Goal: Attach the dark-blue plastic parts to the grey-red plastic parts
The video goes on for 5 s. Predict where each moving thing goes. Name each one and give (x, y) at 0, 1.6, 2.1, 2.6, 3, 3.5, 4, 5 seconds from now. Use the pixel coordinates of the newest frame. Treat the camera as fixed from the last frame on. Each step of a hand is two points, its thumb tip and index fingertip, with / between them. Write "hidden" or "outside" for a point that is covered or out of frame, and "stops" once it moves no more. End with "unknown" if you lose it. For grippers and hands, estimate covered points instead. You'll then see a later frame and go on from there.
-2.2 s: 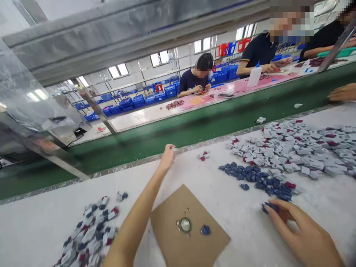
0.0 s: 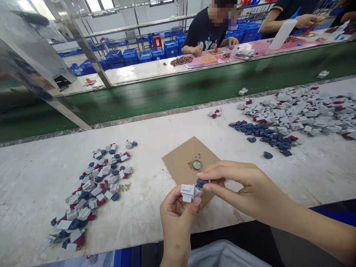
grey-red plastic part: (243, 91) (243, 91) (216, 90) (210, 96) (175, 167) (165, 183) (188, 192) (200, 193)
dark-blue plastic part: (268, 155) (270, 148) (247, 135) (246, 136) (197, 166) (195, 168) (204, 177) (207, 194)
right hand: (207, 184)/(197, 180) (267, 150)/(263, 148) (248, 135)/(241, 136) (248, 142)/(237, 138) (204, 164)/(197, 167) (198, 165)/(194, 167) (207, 177)/(198, 171) (207, 193)/(203, 193)

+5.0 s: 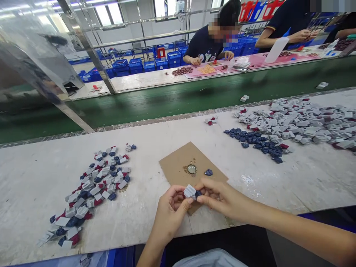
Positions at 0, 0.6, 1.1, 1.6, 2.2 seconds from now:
grey-red plastic part: (190, 192) hidden hidden hidden (128, 189)
grey-red plastic part: (244, 98) (244, 98) (234, 91) (215, 110) (164, 159)
dark-blue plastic part: hidden (243, 144) (234, 128) (235, 132) (190, 169)
left hand: (190, 195)/(189, 188) (157, 164)/(153, 155) (233, 95)/(229, 92) unknown
right hand: (197, 194)/(195, 194) (239, 143)/(237, 145) (238, 134)/(231, 130) (235, 136)/(230, 132) (196, 167)/(191, 171)

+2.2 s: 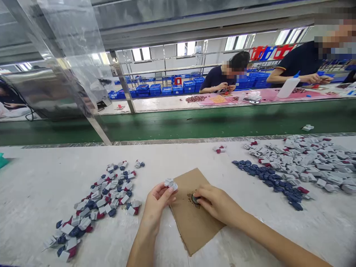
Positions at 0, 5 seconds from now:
grey-red plastic part: (171, 184) (156, 198)
dark-blue plastic part: (195, 199) (156, 192)
right hand: (202, 198)/(196, 201) (238, 180)/(237, 178)

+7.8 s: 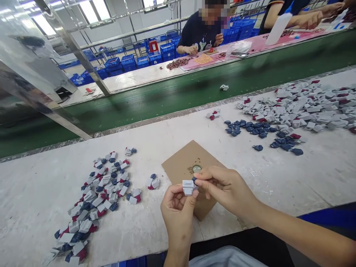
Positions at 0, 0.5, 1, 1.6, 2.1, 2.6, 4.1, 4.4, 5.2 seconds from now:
grey-red plastic part: (188, 187) (149, 176) hidden hidden hidden hidden hidden hidden hidden
grey-red plastic part: (224, 88) (224, 88) (224, 88) (208, 85) (200, 142) (182, 180) (179, 190) (186, 197) (187, 198)
dark-blue plastic part: (258, 148) (258, 148) (245, 132) (248, 125) (231, 141) (207, 165) (197, 170) (200, 181) (194, 191)
left hand: (196, 188)/(189, 189) (155, 178)/(156, 171) (195, 108)/(193, 97) (213, 88)/(209, 88) (202, 144)/(196, 140) (179, 183)/(174, 180) (187, 193)/(179, 188) (197, 202)/(188, 195) (195, 199)/(188, 195)
right hand: (197, 181)/(194, 186) (266, 146)/(263, 139) (248, 132)/(242, 132) (252, 125)/(243, 124) (235, 144)/(228, 142) (210, 166)/(202, 167) (199, 169)/(193, 165) (201, 181)/(195, 176) (200, 191)/(195, 198)

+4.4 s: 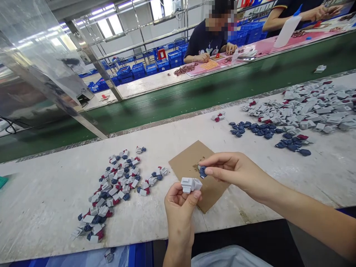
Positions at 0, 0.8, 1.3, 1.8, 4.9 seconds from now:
grey-red plastic part: (191, 185) (192, 186) (206, 183) (216, 196) hidden
dark-blue plastic part: (202, 171) (198, 180) (217, 183) (226, 199) hidden
grey-red plastic part: (320, 69) (320, 69) (320, 69) (320, 69) (252, 78)
left hand: (200, 188)/(192, 184) (199, 188)/(192, 184) (214, 188)/(205, 188) (224, 204)/(220, 194) (263, 80)/(258, 78)
right hand: (203, 170)/(198, 167) (202, 179)/(198, 185) (201, 140)/(187, 164) (211, 157)/(196, 180) unknown

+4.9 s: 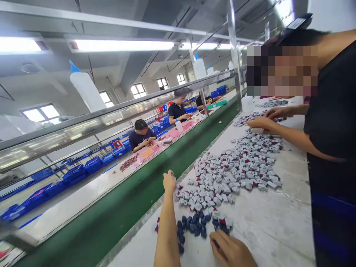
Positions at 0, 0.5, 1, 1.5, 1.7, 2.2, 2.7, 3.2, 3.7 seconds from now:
grey-red plastic part: (171, 173) outside hidden hidden hidden hidden hidden hidden hidden
dark-blue plastic part: hidden (238, 258) (238, 258) (238, 258) (238, 258) (238, 258) (238, 258) (225, 250) (219, 243)
left hand: (177, 175)/(174, 173) outside unknown

